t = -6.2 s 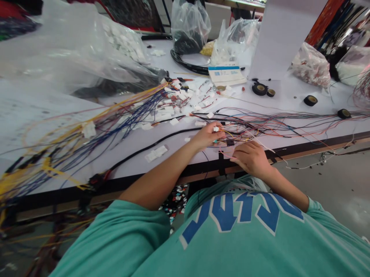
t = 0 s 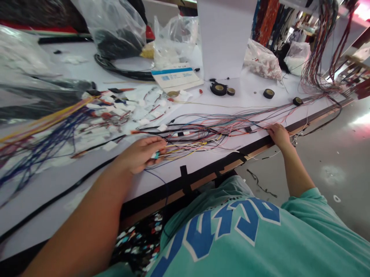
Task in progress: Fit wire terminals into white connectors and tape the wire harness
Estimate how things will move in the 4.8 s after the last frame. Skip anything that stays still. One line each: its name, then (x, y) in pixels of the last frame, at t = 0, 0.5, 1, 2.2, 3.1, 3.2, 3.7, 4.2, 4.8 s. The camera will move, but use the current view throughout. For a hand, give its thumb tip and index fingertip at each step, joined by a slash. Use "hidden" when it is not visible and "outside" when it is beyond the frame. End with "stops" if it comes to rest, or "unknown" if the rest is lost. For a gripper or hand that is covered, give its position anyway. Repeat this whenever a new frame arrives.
thin blue wire: hidden hidden hidden hidden (272, 113) (272, 114) (256, 115) (291, 95) (200, 109)
right hand: (268, 130)/(265, 130) (274, 125)/(272, 126) (260, 125)/(255, 124) (258, 120)/(257, 120) (275, 107)/(276, 108) (275, 107)/(277, 109) (252, 124)/(257, 123) (297, 89)/(286, 96) (202, 114)/(199, 115)

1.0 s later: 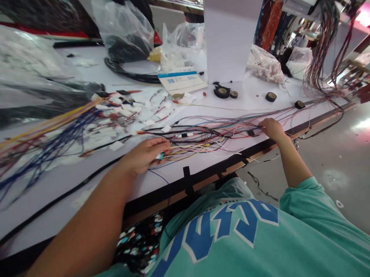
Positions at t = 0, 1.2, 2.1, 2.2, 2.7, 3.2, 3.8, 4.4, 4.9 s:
thin blue wire: hidden hidden (274, 116) (274, 117) (258, 118) (293, 99) (203, 111) (184, 115) (213, 84)
right hand: (262, 128)/(257, 126) (260, 122)/(258, 123) (277, 110)/(278, 111) (277, 110)/(279, 112) (255, 127)/(259, 126) (299, 93)/(288, 100) (206, 116)/(202, 117) (186, 117)/(187, 118) (212, 90)/(214, 92)

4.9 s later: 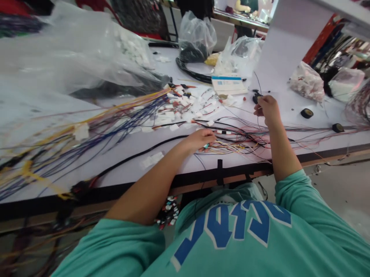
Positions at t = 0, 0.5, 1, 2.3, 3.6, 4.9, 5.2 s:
thin blue wire: (260, 94) (269, 92) (242, 122) (273, 101) (243, 149) (233, 120) (248, 110)
right hand: (257, 98)/(258, 100) (260, 101)/(264, 106) (248, 129)/(247, 129) (267, 112)/(269, 112) (254, 137)/(251, 137) (237, 124)/(236, 124) (251, 108)/(250, 101)

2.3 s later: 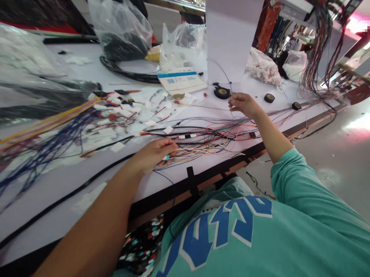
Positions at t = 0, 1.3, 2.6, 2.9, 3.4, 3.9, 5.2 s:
thin blue wire: (231, 91) (215, 147) (196, 119) (210, 105) (159, 126) (182, 134) (184, 141)
left hand: (178, 149)/(175, 149) (180, 149)/(176, 149) (180, 147)/(177, 147) (180, 142)/(178, 142) (177, 144)/(176, 141) (178, 146)/(180, 139) (181, 145)/(184, 139)
right hand: (229, 104)/(231, 103) (224, 132)/(221, 133) (202, 123)/(201, 123) (213, 103)/(210, 95) (160, 127)/(152, 129) (188, 135)/(186, 139) (182, 143)/(185, 148)

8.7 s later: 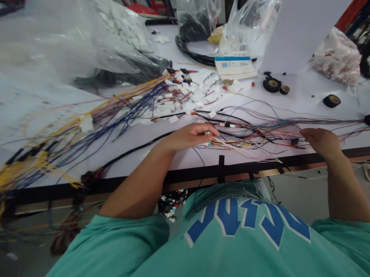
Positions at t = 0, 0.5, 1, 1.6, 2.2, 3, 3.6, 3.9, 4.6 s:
thin black wire: (298, 128) (305, 133) (318, 136) (245, 123) (223, 127) (222, 127) (222, 126) (221, 127) hidden
left hand: (217, 139)/(218, 137) (217, 140)/(218, 138) (218, 130)/(217, 131) (219, 130)/(222, 128) (217, 132)/(220, 129) (219, 131)/(220, 128) (221, 128)/(221, 127) (222, 130)/(221, 129) (221, 122)/(219, 127)
right hand: (303, 133)/(302, 137) (319, 126)/(315, 128) (335, 123)/(335, 128) (247, 128)/(246, 128) (229, 130)/(226, 134) (224, 129)/(226, 135) (224, 129)/(226, 134) (222, 130)/(225, 135) (221, 135)/(218, 138)

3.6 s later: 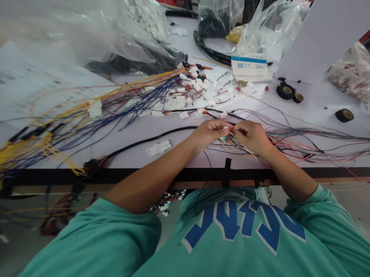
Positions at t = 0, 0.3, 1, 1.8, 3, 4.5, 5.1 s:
multicolored wire bundle with white connectors: (237, 140) (237, 141) (235, 140) (257, 132) (252, 131) (246, 137) (245, 137)
white connector with dark blue wire: (209, 160) (209, 160) (209, 161) (207, 159) (221, 155) (212, 161) (213, 164)
left hand: (233, 132)/(232, 129) (235, 134)/(231, 132) (233, 125)/(230, 130) (217, 142)/(214, 141) (226, 123)/(232, 130) (220, 150)/(222, 148) (238, 136)/(235, 132)
right hand: (235, 132)/(236, 138) (233, 133)/(235, 139) (230, 137)/(227, 141) (250, 139)/(249, 141) (246, 144)/(244, 139) (238, 139)/(240, 140) (238, 133)/(242, 139)

